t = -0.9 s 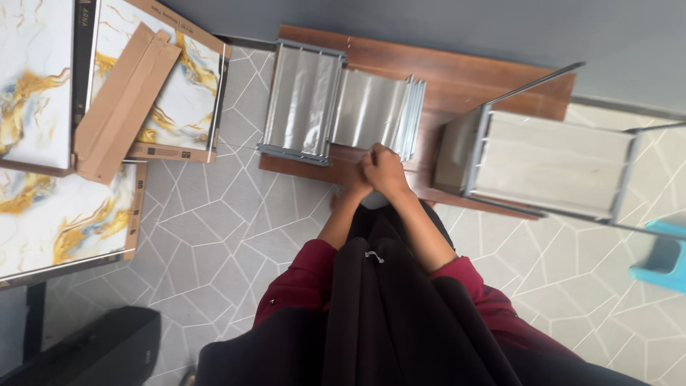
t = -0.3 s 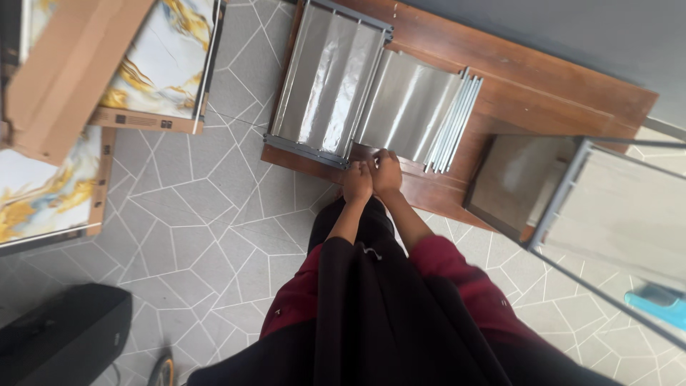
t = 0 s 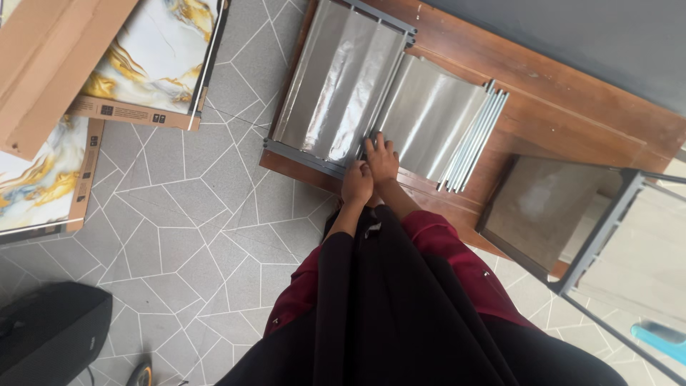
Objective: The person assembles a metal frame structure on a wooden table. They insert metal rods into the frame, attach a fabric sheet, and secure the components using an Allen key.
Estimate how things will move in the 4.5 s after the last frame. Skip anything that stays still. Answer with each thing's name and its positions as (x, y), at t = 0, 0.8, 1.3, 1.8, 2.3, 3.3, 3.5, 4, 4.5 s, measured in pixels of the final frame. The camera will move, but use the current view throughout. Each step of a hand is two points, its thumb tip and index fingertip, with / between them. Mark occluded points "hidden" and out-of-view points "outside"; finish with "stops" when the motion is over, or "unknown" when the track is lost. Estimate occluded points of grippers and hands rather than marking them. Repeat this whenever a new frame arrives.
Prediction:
grey fabric sheet: (431, 117) (516, 105) (590, 188) (568, 238) (651, 283) outside outside outside outside
left hand: (366, 165)/(364, 163) (436, 165)/(421, 132) (516, 209)/(486, 181) (661, 332)/(610, 285) (566, 339)/(560, 289) outside outside outside outside
right hand: (370, 160)/(370, 145) (632, 212)/(633, 203) outside (569, 343)/(679, 325) outside outside outside outside outside

